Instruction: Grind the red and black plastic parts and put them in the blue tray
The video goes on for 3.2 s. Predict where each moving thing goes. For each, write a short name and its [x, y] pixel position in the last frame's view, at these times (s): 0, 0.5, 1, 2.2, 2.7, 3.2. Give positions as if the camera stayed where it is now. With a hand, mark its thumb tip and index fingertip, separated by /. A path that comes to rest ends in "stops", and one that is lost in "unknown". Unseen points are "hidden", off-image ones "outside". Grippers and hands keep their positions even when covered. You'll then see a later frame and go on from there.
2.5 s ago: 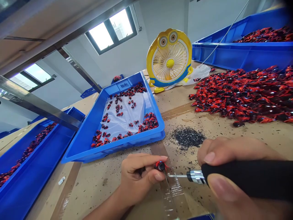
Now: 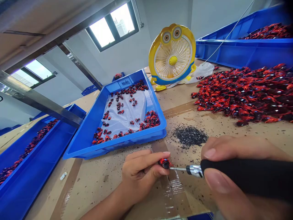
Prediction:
black handheld rotary grinder: [238, 175] [234, 175] [231, 175] [230, 174] [239, 173] [238, 176]
red and black plastic part: [165, 163] [165, 163] [165, 162] [166, 163] [158, 160] [159, 163]
left hand: [173, 171]/[174, 155] [174, 173]/[173, 157] [172, 171]/[172, 157] [172, 172]/[172, 158] [166, 165]/[169, 155] [165, 167]/[169, 154]

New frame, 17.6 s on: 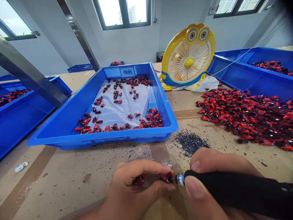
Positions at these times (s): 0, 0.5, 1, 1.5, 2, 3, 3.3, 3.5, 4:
black handheld rotary grinder: hidden hidden [252, 191] [262, 177] [258, 185] [265, 187] [268, 190] [263, 190] [261, 193]
red and black plastic part: [167, 177] [165, 175] [163, 173] [158, 167] [155, 159] [159, 164] [159, 165] stops
red and black plastic part: [139, 180] [138, 177] [137, 175] [131, 171] [133, 166] [135, 170] [135, 171] stops
left hand: [172, 182]/[171, 174] [172, 181]/[169, 172] [169, 179]/[165, 169] [159, 168]/[159, 164] [158, 163]/[158, 157] [161, 167]/[163, 162] [161, 169]/[164, 164] [162, 170]/[166, 164] [163, 172]/[167, 166]

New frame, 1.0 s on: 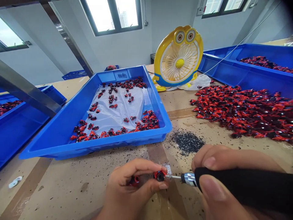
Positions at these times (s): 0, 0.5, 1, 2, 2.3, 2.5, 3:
black handheld rotary grinder: [237, 186] [245, 173] [243, 180] [249, 182] [251, 184] [247, 185] [245, 188]
red and black plastic part: [160, 175] [154, 169] [152, 162] [155, 167] [155, 168] stops
red and black plastic part: [134, 180] [128, 176] [130, 171] [131, 175] [131, 175] [131, 176] [131, 178]
left hand: [166, 181]/[162, 171] [156, 171]/[155, 166] [155, 165]/[153, 159] [158, 169]/[159, 164] [158, 171]/[159, 166] [158, 172]/[161, 167] [160, 174]/[162, 169]
right hand: [198, 166]/[209, 171] [206, 161]/[210, 153] [206, 166]/[213, 167] [184, 162]/[192, 162] [184, 165]/[191, 163] [180, 165]/[189, 163] [180, 163]/[186, 164]

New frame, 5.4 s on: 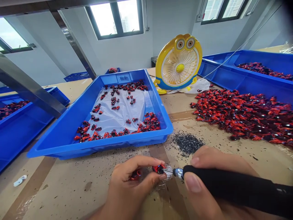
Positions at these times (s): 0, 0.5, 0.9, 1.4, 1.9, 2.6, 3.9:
black handheld rotary grinder: hidden [229, 186] [234, 186] [241, 185] [238, 187] [230, 191] [229, 184]
left hand: [158, 170]/[162, 167] [159, 171]/[163, 167] [164, 173]/[160, 166] [162, 174]/[161, 167] [165, 177]/[164, 169] [168, 176]/[162, 168] [163, 174]/[164, 168]

